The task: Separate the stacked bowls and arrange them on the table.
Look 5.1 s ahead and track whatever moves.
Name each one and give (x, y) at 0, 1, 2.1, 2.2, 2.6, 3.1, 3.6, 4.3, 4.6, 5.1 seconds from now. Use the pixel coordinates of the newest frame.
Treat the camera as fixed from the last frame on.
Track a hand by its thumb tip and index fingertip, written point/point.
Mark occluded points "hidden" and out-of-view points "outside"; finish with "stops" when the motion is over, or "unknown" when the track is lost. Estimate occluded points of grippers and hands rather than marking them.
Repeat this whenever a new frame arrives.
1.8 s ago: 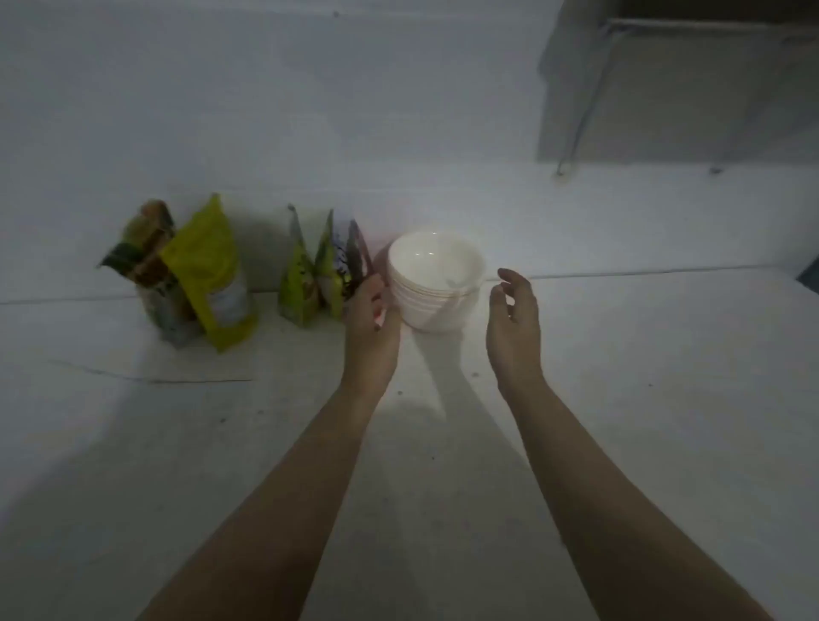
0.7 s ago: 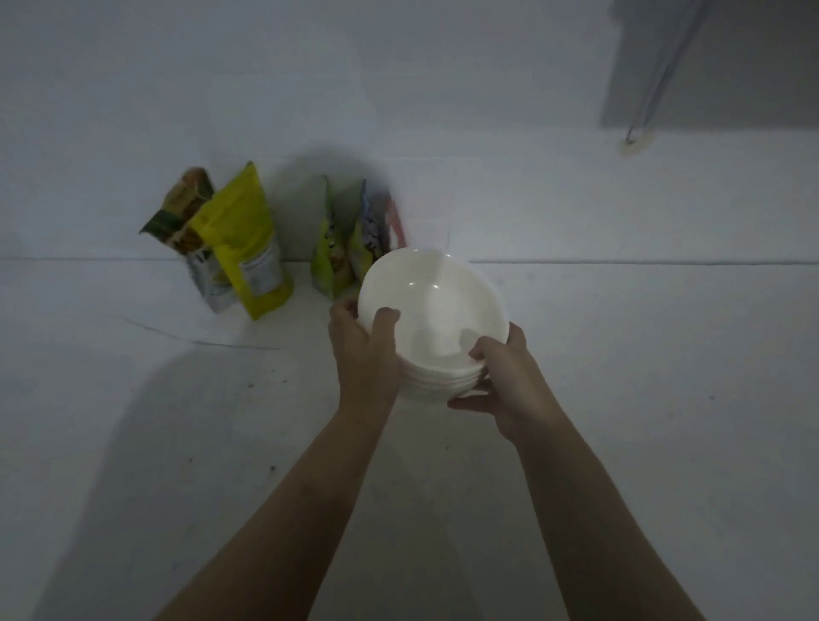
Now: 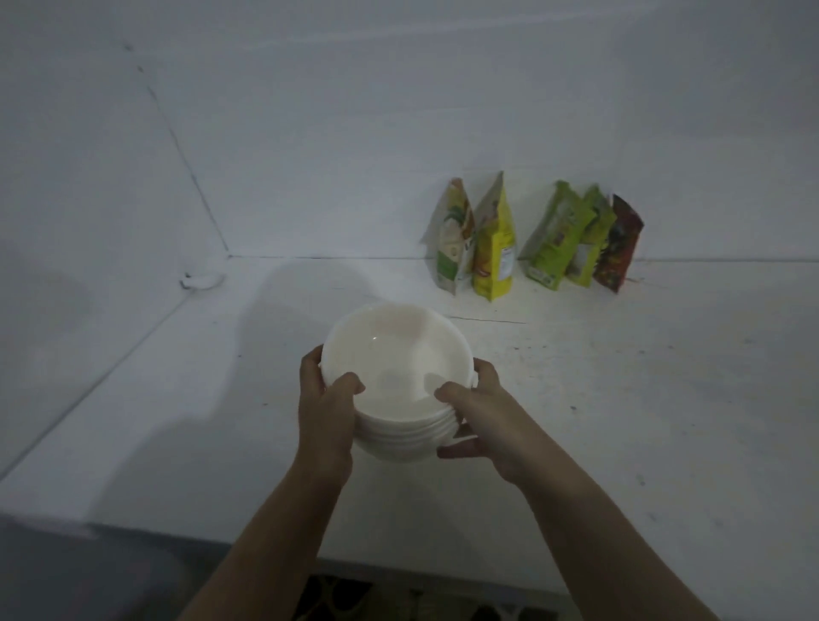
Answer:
small white bowl: (398, 362) (372, 308) (785, 333) (782, 335) (780, 328) stops
small white bowl: hidden hidden (682, 352) (686, 354) (671, 349) (627, 298) (619, 317) stops
small white bowl: hidden hidden hidden hidden hidden (528, 367) (548, 366) (465, 272) (449, 309) (446, 307)
small white bowl: hidden hidden hidden hidden hidden hidden hidden (346, 273) (344, 311) (338, 308)
left hand: (359, 382)/(337, 343) (307, 316)/(294, 265) (641, 338)/(611, 335) (641, 334)/(617, 337) (609, 328)/(607, 334) (493, 377)/(489, 376) (499, 369)/(491, 357) (294, 258)/(295, 264) (304, 309)/(310, 306) (289, 341)/(294, 341)
right hand: (437, 389)/(456, 360) (427, 292)/(420, 244) outside outside (718, 355)/(695, 336) (659, 321)/(667, 299) (661, 347)/(651, 345) (485, 298)/(496, 286) (456, 335)/(483, 323) (435, 330)/(431, 331)

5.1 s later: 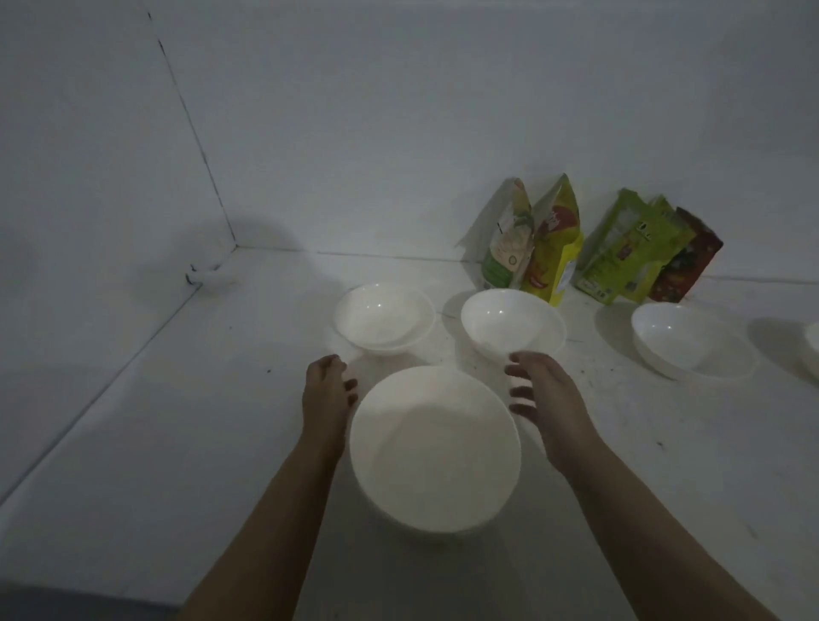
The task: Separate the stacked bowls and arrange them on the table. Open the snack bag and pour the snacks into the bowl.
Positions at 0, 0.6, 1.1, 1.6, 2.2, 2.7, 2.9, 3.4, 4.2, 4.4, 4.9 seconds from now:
large white bowl: (435, 448) (514, 432) (573, 478) (637, 431) (753, 406) outside outside outside outside stops
large white bowl: hidden (481, 440) (539, 489) (562, 415) (650, 397) (765, 395) (705, 416) (656, 428) (672, 428) stops
large white bowl: hidden (449, 449) (498, 481) (454, 419) (473, 412) stops
left hand: (341, 359)/(343, 358) (454, 413)/(459, 361) (560, 422)/(549, 368) (408, 413)/(423, 378) (684, 474)/(671, 354) outside/(791, 357) (680, 396)/(638, 380) (617, 420)/(590, 416) (606, 214)/(606, 206) (548, 180)/(529, 187) (524, 191)/(509, 185)
right hand: (521, 356)/(512, 355) (542, 414)/(546, 406) (542, 396)/(519, 406) (590, 385)/(582, 397) (725, 400)/(693, 366) outside outside outside (739, 205)/(717, 199) (662, 180)/(642, 180) (609, 191)/(596, 190)

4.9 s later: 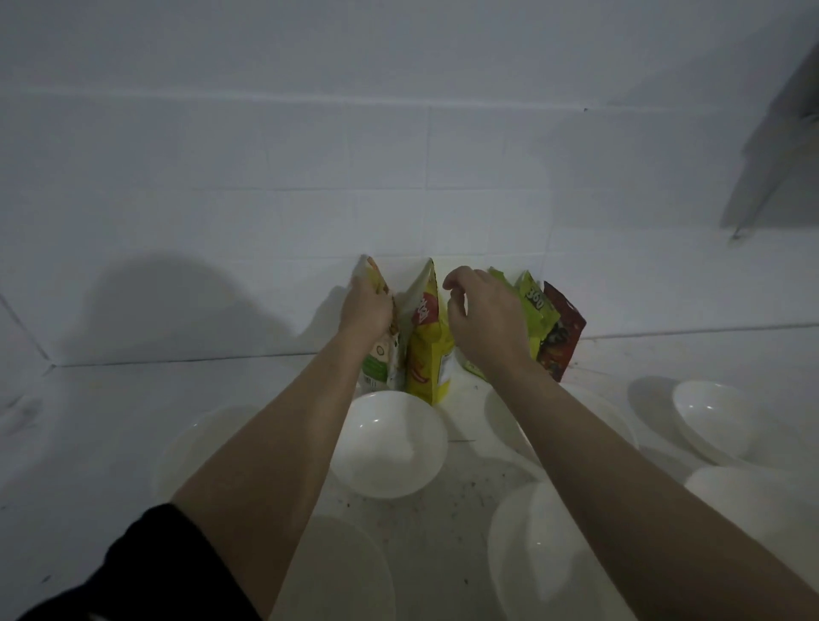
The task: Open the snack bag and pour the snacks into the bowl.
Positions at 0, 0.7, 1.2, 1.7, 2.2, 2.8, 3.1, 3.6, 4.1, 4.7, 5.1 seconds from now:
beige and green snack bag: (379, 330) (250, 441) outside outside outside (71, 608) (89, 596) (66, 609) (81, 609) (119, 592) (115, 550)
left hand: (379, 290)/(367, 279) (106, 504)/(123, 493) unknown
right hand: (458, 293)/(448, 289) (353, 498)/(316, 494) outside outside outside outside outside outside outside outside outside

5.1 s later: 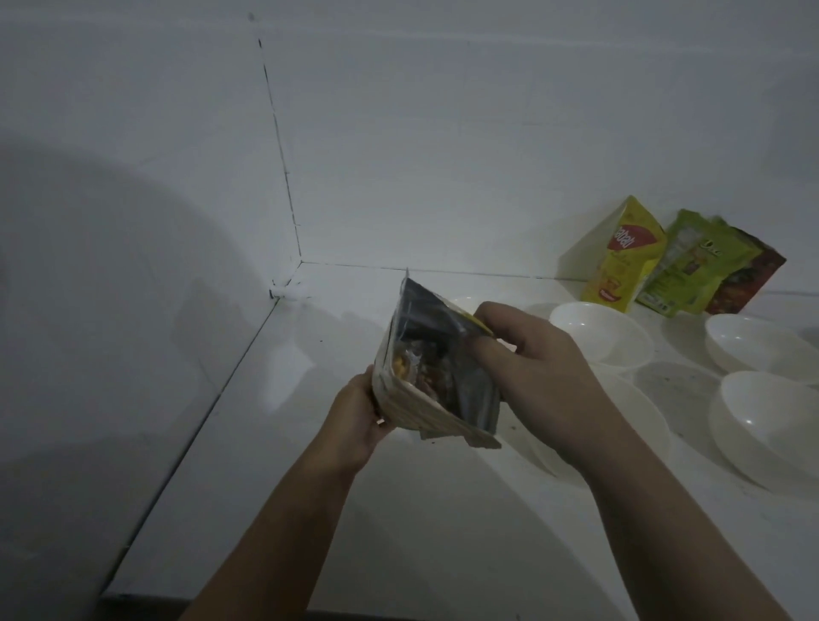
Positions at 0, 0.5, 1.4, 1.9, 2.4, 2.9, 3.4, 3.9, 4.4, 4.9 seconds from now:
beige and green snack bag: (435, 365) (421, 355) (423, 282) (430, 271) (421, 269) (417, 268) (412, 269) (399, 259) (453, 264) (570, 266)
left hand: (383, 383)/(405, 380) (365, 347)/(391, 342) (337, 259)/(353, 259) (357, 230)/(369, 246) (349, 227)/(360, 244) (344, 230)/(356, 246) (338, 232)/(353, 248) (319, 233)/(339, 244) (373, 239)/(393, 252) (504, 224)/(514, 244)
right hand: (473, 332)/(479, 354) (471, 349)/(479, 373) (486, 236)/(476, 246) (497, 257)/(486, 264) (486, 257)/(476, 263) (481, 255)/(473, 262) (480, 250)/(470, 256) (473, 235)/(461, 237) (533, 231)/(519, 231) (643, 248)/(636, 250)

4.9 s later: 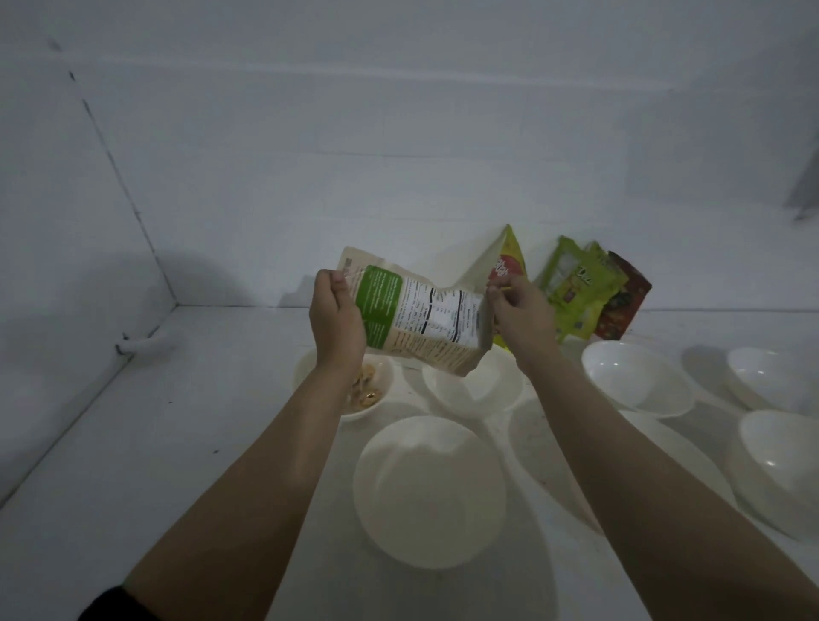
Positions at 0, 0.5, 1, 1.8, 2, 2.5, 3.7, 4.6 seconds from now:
beige and green snack bag: (415, 312) (423, 319) (421, 314) (425, 308) (420, 320) (442, 311) (496, 313) (488, 293)
left hand: (334, 273)/(349, 292) (353, 271)/(362, 294) (351, 268)/(360, 291) (352, 266)/(361, 288) (360, 269)/(369, 289) (404, 263)/(382, 262) (482, 272)/(485, 266) (459, 320)/(457, 300)
right hand: (493, 288)/(484, 291) (493, 307)/(487, 311) (492, 302)/(485, 306) (498, 299)/(492, 303) (447, 293)/(444, 294) (432, 237)/(429, 245) (547, 237)/(535, 247) (545, 228)/(533, 225)

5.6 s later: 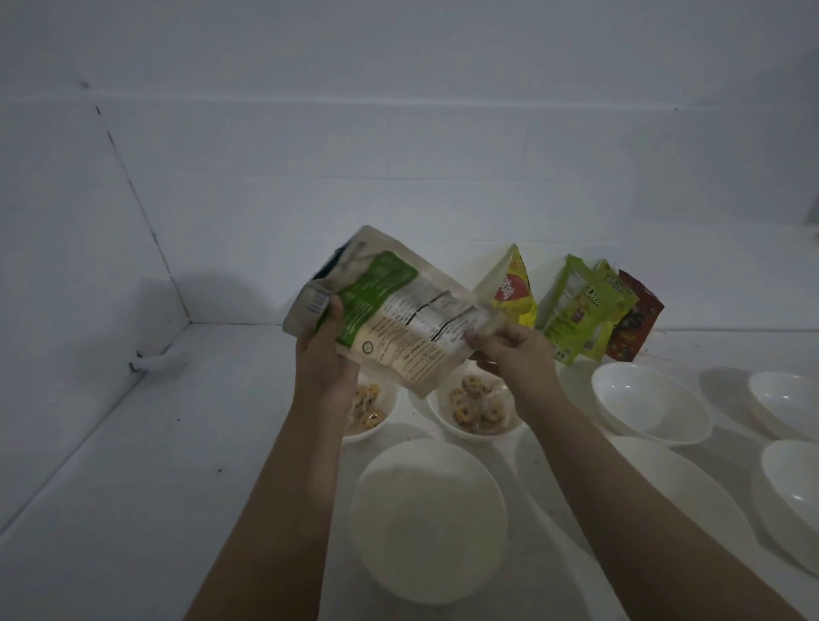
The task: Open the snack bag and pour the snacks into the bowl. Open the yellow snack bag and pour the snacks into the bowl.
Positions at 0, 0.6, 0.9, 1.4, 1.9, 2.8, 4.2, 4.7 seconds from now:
beige and green snack bag: (394, 311) (490, 309) (742, 335) outside hidden outside outside hidden
left hand: (344, 297)/(357, 288) (418, 351)/(425, 350) (611, 375)/(620, 386) outside outside outside outside outside
right hand: (466, 337)/(470, 339) (558, 361)/(545, 353) (809, 413)/(795, 396) outside unknown

